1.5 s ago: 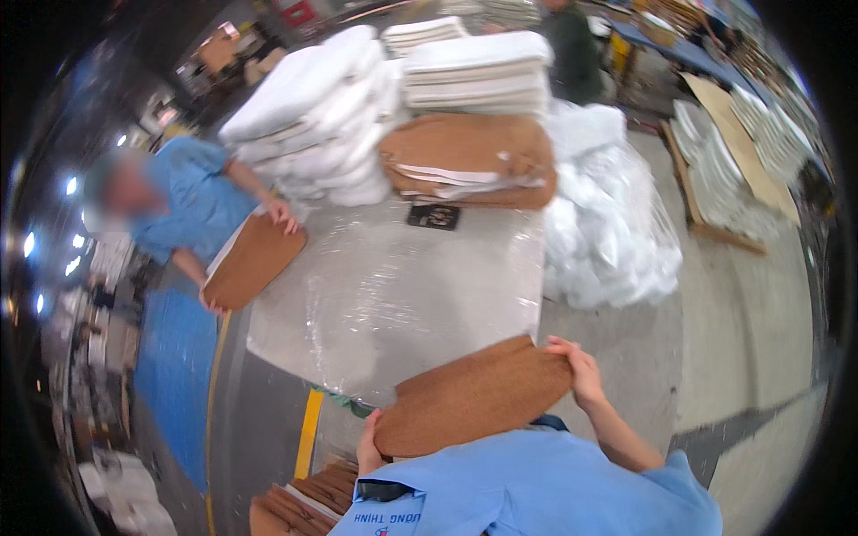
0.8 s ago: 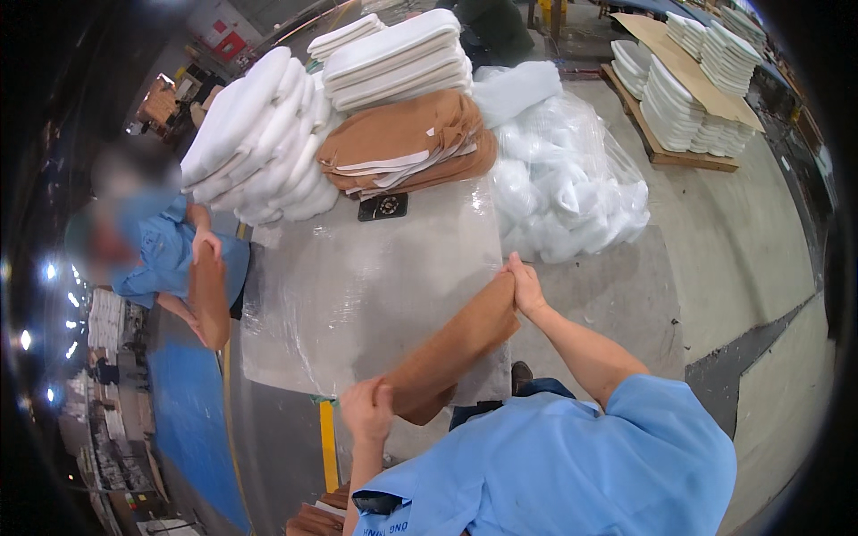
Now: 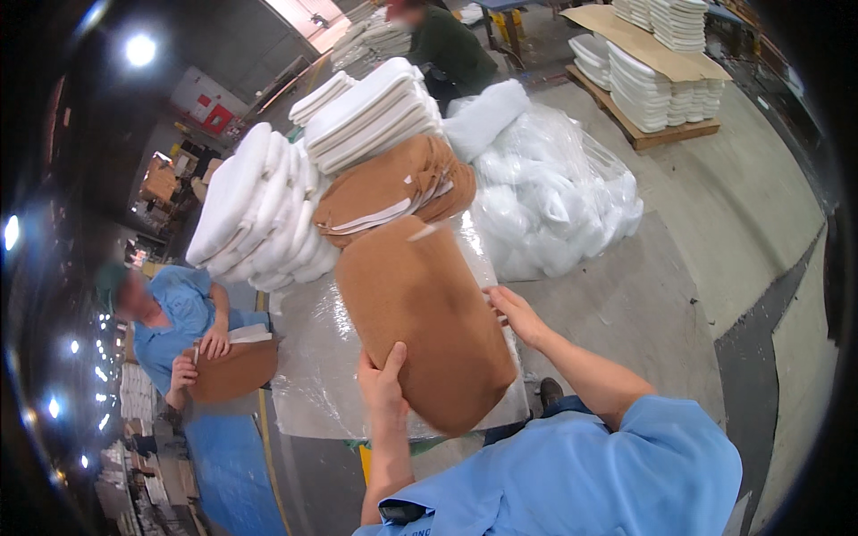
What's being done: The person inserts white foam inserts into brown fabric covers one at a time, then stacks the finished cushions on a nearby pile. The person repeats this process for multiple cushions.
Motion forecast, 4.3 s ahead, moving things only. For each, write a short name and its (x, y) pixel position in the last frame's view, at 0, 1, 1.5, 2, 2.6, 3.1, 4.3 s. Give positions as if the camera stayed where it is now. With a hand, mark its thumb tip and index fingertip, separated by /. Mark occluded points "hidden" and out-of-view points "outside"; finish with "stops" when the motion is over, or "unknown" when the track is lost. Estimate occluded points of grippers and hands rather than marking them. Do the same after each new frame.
foam cushion in brown fabric cover: (424, 326) (486, 416) (494, 398) (491, 400) (489, 399) (501, 400) (489, 390)
left hand: (402, 346)/(386, 332) (441, 390)/(433, 381) (438, 392)/(438, 394) (438, 375)/(441, 389) (438, 373)/(440, 385) (441, 383)/(440, 396) (426, 416)/(426, 410)
right hand: (492, 289)/(481, 300) (466, 379)/(463, 372) (507, 341)/(513, 338) (492, 333)/(494, 345) (489, 336)/(497, 346) (504, 337)/(514, 338) (532, 336)/(554, 339)

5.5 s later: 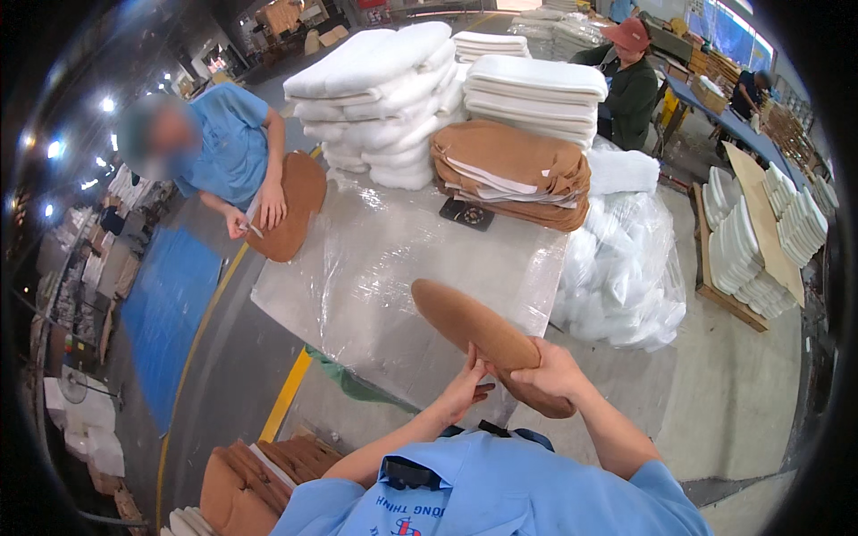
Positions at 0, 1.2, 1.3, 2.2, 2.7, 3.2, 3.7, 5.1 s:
foam cushion in brown fabric cover: (488, 343) (489, 395) (485, 393) (472, 402) (470, 395) (464, 392) (475, 376) (469, 396)
left hand: (483, 352)/(476, 346) (489, 371)/(483, 357) (487, 362)/(481, 350) (475, 346)/(465, 346) (464, 346)/(454, 343) (442, 340)/(425, 346) (450, 393)/(459, 379) (411, 364)/(402, 356)
right hand: (514, 375)/(524, 341) (516, 420)/(509, 425) (523, 422)/(519, 430) (518, 344)/(520, 349) (516, 342)/(519, 348) (515, 343)/(516, 350) (506, 402)/(515, 386) (525, 378)/(540, 386)

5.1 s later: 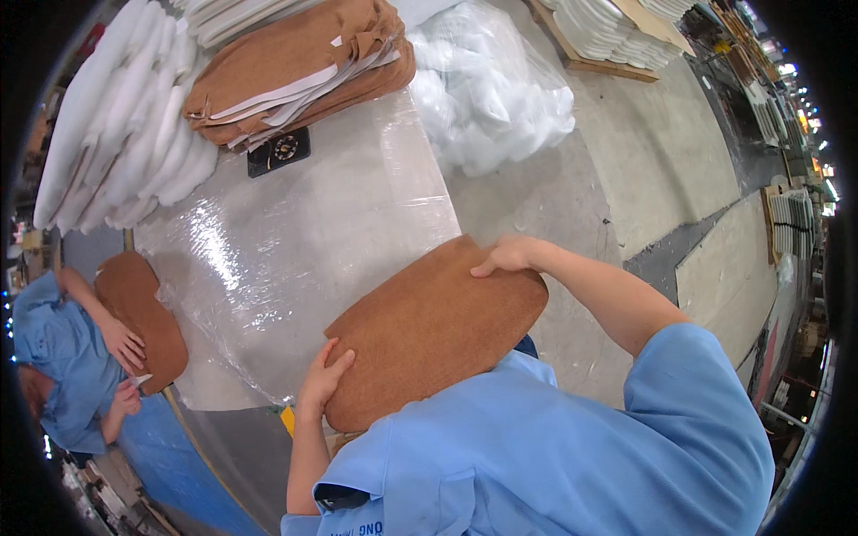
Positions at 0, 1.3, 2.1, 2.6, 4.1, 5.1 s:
foam cushion in brown fabric cover: (432, 332) (405, 311) (418, 298) (446, 281) (455, 284) (442, 292)
left hand: (353, 351)/(338, 343) (269, 368)/(304, 346) (423, 337)/(405, 285) (460, 260)/(453, 230) (465, 219)/(468, 207) (381, 315)/(387, 310)
right hand: (472, 275)/(489, 264) (529, 197)/(485, 220) (525, 183)/(486, 205) (516, 221)/(502, 200) (496, 223)/(472, 210) (509, 164)/(496, 157)

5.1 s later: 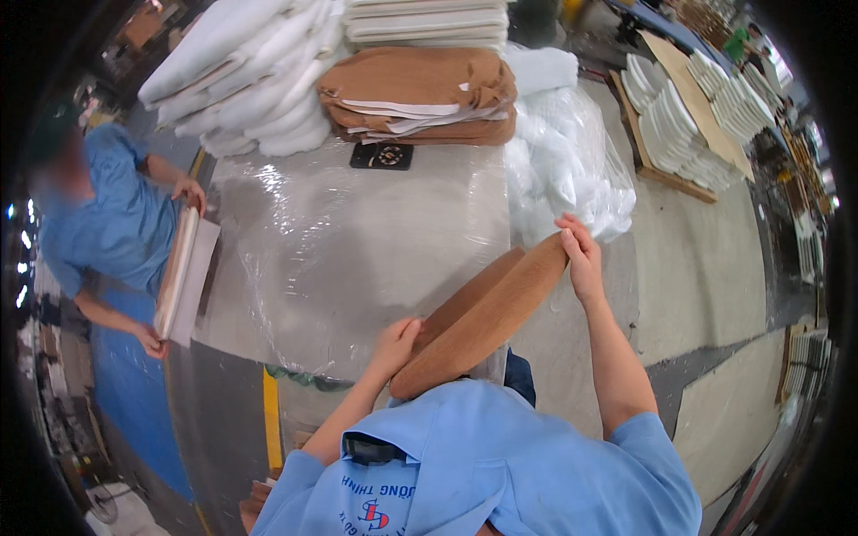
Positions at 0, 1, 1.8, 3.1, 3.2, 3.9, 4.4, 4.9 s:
foam cushion in brown fabric cover: (480, 319) (464, 341) (466, 355) (451, 280) (452, 282) (460, 286) (471, 304) (478, 282)
left hand: (419, 322)/(423, 323) (362, 308)/(369, 315) (370, 325)/(369, 344) (313, 299)/(349, 282) (320, 303)/(350, 285) (348, 305)/(350, 280) (353, 338)/(386, 325) (469, 405)/(450, 360)
right hand: (568, 230)/(560, 223) (595, 322)/(585, 326) (535, 318)/(533, 328) (594, 247)/(567, 244) (593, 252)/(567, 248) (596, 261)/(570, 256) (596, 244)/(569, 242) (550, 150)/(523, 162)

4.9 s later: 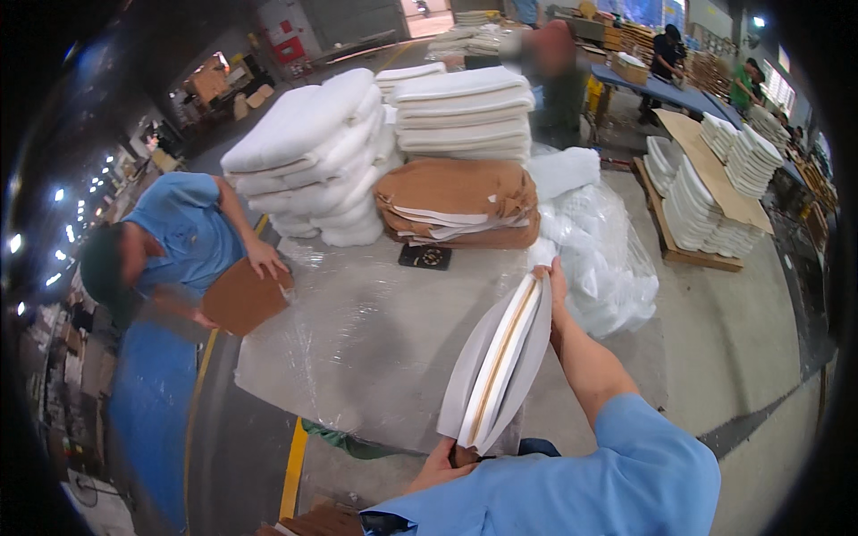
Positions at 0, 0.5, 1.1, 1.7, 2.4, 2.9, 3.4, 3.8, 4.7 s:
foam cushion in brown fabric cover: (499, 364) (485, 352) (483, 356) (491, 362) (495, 352) (499, 349) (498, 350) (498, 347) (476, 346)
left hand: (482, 467)/(470, 430) (487, 416)/(461, 374) (480, 271)/(480, 250) (480, 272)/(489, 260) (489, 257)/(486, 260) (487, 261)/(490, 261) (484, 263)/(494, 266) (486, 266)/(494, 268) (414, 421)/(426, 418)
right hand: (565, 249)/(542, 262) (503, 236)/(482, 247) (492, 274)/(495, 276) (486, 286)/(492, 295) (489, 279)/(508, 293) (489, 291)/(509, 298) (488, 296)/(507, 302) (505, 242)/(503, 261) (480, 252)/(482, 258)

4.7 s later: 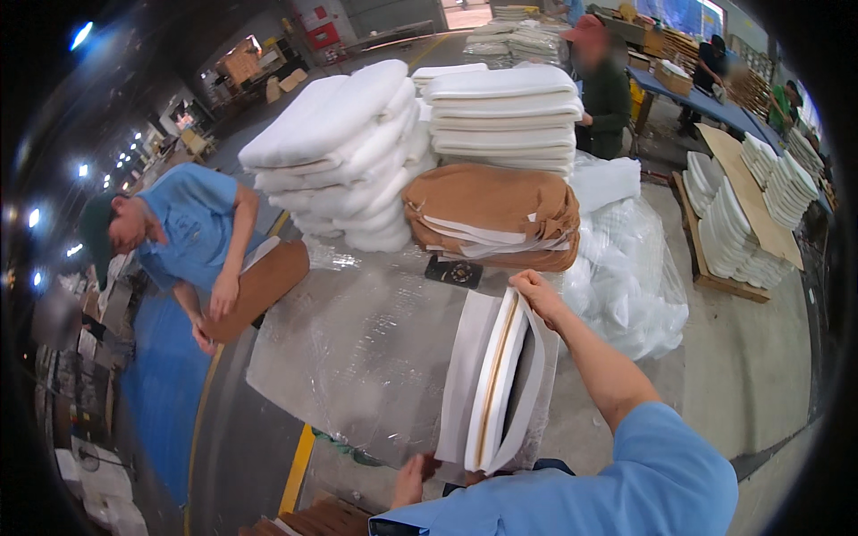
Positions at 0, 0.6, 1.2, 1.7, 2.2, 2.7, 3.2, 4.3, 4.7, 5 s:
foam cushion in brown fabric cover: (496, 378) (473, 379) (476, 383) (470, 386) (475, 386) (464, 389) (468, 381) (467, 374) (462, 357) (464, 361)
left hand: (423, 449)/(436, 444) (363, 368)/(381, 359) (414, 286)/(435, 294) (412, 304)/(425, 293) (418, 310)/(416, 313) (438, 236)/(459, 252) (417, 245)/(443, 246) (420, 282)/(415, 277) (437, 311)/(422, 294) (424, 312)/(423, 306)
right hand: (510, 277)/(512, 282) (577, 366)/(581, 363) (524, 442)/(516, 436) (423, 305)/(417, 297) (421, 308)/(415, 307) (417, 315)/(413, 315) (437, 318)/(433, 317) (420, 244)/(402, 252) (428, 269)/(420, 265) (440, 297)/(424, 283)

